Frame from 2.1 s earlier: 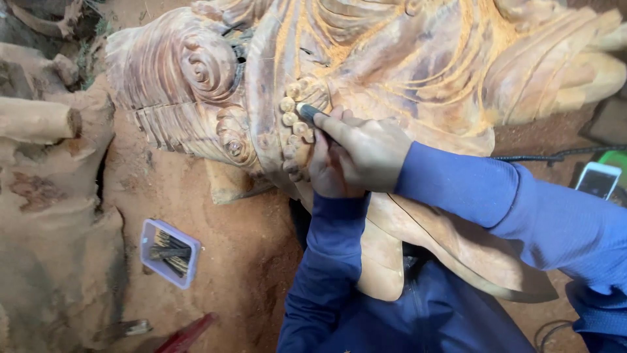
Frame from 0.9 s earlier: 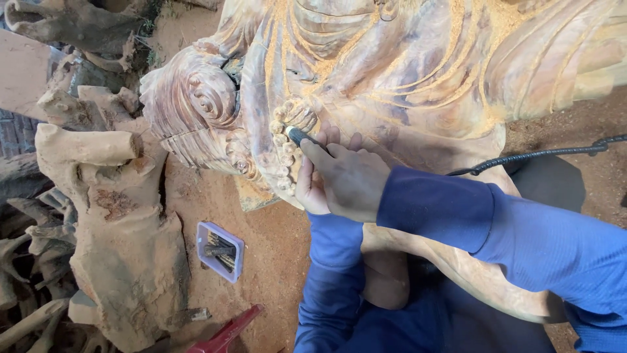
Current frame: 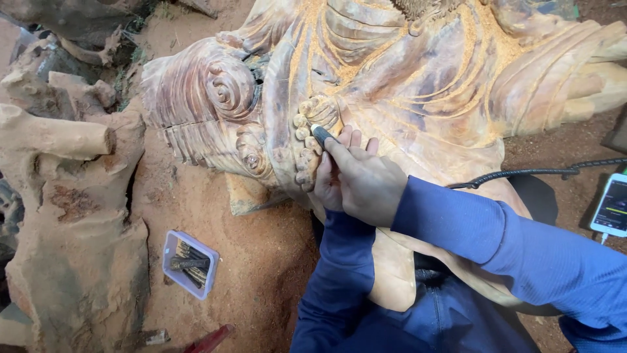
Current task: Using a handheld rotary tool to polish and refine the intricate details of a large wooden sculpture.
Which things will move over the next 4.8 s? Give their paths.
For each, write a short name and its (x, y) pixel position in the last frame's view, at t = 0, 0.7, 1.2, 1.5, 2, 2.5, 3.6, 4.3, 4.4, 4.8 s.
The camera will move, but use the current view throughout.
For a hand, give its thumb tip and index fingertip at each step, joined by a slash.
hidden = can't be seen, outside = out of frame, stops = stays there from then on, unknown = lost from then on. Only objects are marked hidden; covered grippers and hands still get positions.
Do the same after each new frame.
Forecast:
black handheld rotary tool: (331, 145) (378, 148) (355, 138) (349, 138) (354, 123) (359, 106) (369, 132) (348, 136) (344, 133) (344, 130)
left hand: (329, 157)/(339, 135) (340, 141)/(354, 122) (331, 126)/(343, 114) (332, 130)/(344, 116) (388, 118)/(394, 103) (518, 93)/(534, 84) (396, 117)/(413, 108) (322, 129)/(336, 111) (320, 126)/(334, 109) (318, 120)/(330, 112)
right hand: (337, 174)/(317, 135) (378, 160)/(348, 128) (356, 149)/(331, 126) (350, 149)/(330, 128) (373, 135)/(381, 121) (364, 125)/(368, 127) (363, 139)/(360, 115) (351, 144)/(323, 114) (347, 143)/(320, 113) (342, 140)/(313, 117)

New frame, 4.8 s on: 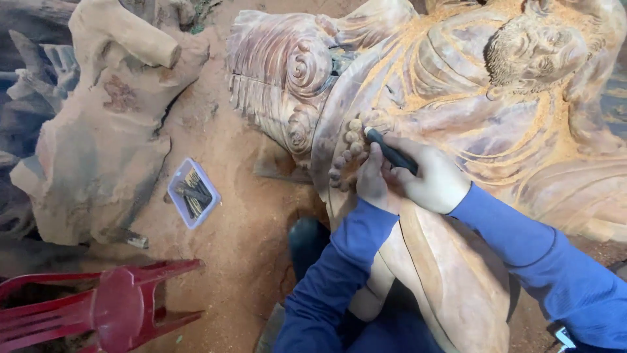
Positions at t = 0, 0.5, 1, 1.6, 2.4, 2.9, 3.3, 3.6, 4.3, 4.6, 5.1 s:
right hand: (389, 165)/(374, 133) (388, 165)/(372, 136) (383, 167)/(369, 138) (382, 167)/(368, 137) (375, 175)/(367, 143) (375, 174)/(364, 144) (377, 173)/(367, 143) (387, 174)/(373, 141) (392, 169)/(374, 139) stops

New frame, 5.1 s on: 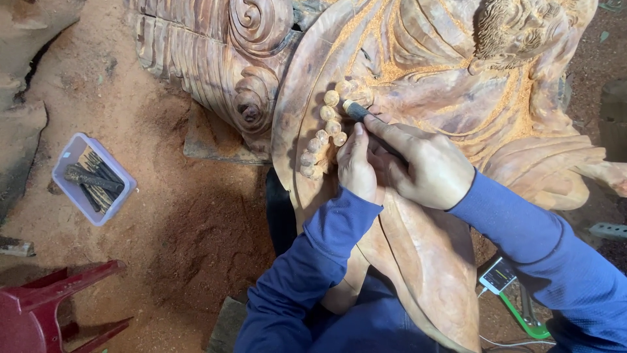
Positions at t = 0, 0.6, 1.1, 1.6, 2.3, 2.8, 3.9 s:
black handheld rotary tool: (384, 142) (391, 140) (396, 139) (402, 139) (437, 166) (414, 137) (407, 127)
left hand: (357, 122)/(379, 113) (360, 121)/(377, 113) (367, 121)/(379, 110) (369, 122)/(381, 111) (404, 128)/(415, 126) (365, 117)/(374, 103) (369, 107)/(383, 97)
right hand: (386, 158)/(364, 118) (392, 160)/(370, 123) (395, 153)/(369, 123) (415, 157)/(379, 115) (478, 182)/(429, 149) (406, 157)/(394, 135) (403, 141)/(391, 125)

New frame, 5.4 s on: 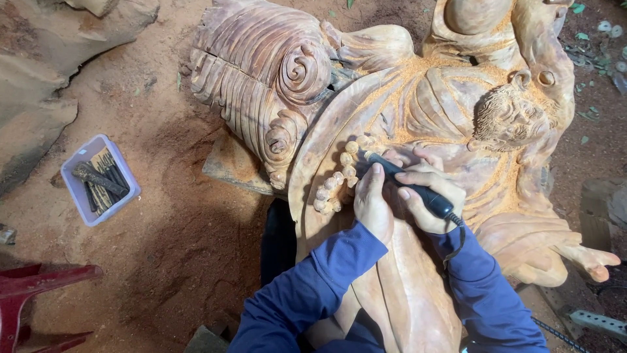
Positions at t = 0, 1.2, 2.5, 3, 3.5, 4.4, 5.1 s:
black handheld rotary tool: (411, 184) (421, 182) (409, 183) (429, 169) (433, 162) (427, 167) (421, 183)
left hand: (376, 165)/(390, 162) (391, 160)/(401, 162) (381, 164)/(394, 165) (401, 158)/(410, 171) (403, 156)/(414, 163) (398, 157)/(409, 162) (395, 163)/(404, 161)
right hand: (400, 189)/(397, 178) (416, 184)/(413, 176) (400, 186)/(400, 177) (429, 168)/(423, 157) (431, 163)/(425, 152) (429, 168)/(423, 158) (415, 184)/(414, 173)

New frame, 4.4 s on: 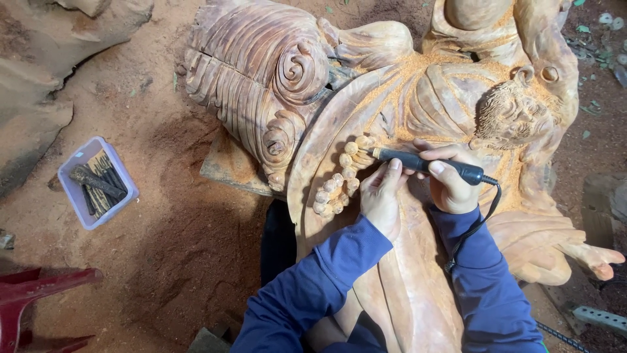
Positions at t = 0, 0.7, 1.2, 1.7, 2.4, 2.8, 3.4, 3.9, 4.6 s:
black handheld rotary tool: (429, 165) (424, 181) (403, 192) (404, 196) (407, 198) (396, 195) (397, 198) (395, 200) (407, 201)
left hand: (400, 154)/(411, 160) (397, 161)/(406, 159) (377, 171)/(396, 165) (380, 172)/(399, 165) (382, 172)/(398, 167) (373, 174)/(391, 170) (373, 177)/(392, 172) (370, 179)/(392, 175) (380, 180)/(397, 177)
right hand: (431, 165)/(425, 155) (418, 182)/(416, 171) (392, 199)/(390, 182) (392, 205)/(389, 188) (396, 207)/(392, 190) (385, 203)/(382, 187) (384, 208)/(381, 191) (381, 208)/(378, 191) (396, 210)/(393, 195)

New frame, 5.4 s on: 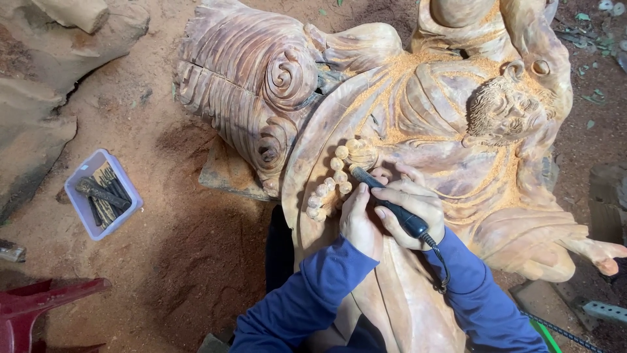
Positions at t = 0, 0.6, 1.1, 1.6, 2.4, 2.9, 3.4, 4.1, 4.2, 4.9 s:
black handheld rotary tool: (390, 202) (390, 203) (386, 206) (381, 207) (383, 209) (386, 210) (388, 213) (383, 211) (385, 215) (397, 213)
left hand: (363, 181)/(382, 179) (364, 184)/(380, 177) (363, 186)/(380, 177) (362, 184)/(380, 178) (361, 184)/(381, 181) (362, 186)/(382, 183) (364, 189)/(380, 187) (361, 191)/(383, 186) (362, 192)/(385, 187) (373, 192)/(389, 183)
right hand: (378, 210)/(373, 193) (379, 210)/(373, 194) (375, 212)/(369, 197) (368, 213)/(363, 199) (370, 216)/(365, 200) (375, 218)/(369, 202) (377, 221)/(373, 206) (372, 224)/(366, 207) (374, 224)/(368, 208) (388, 223)/(382, 207)

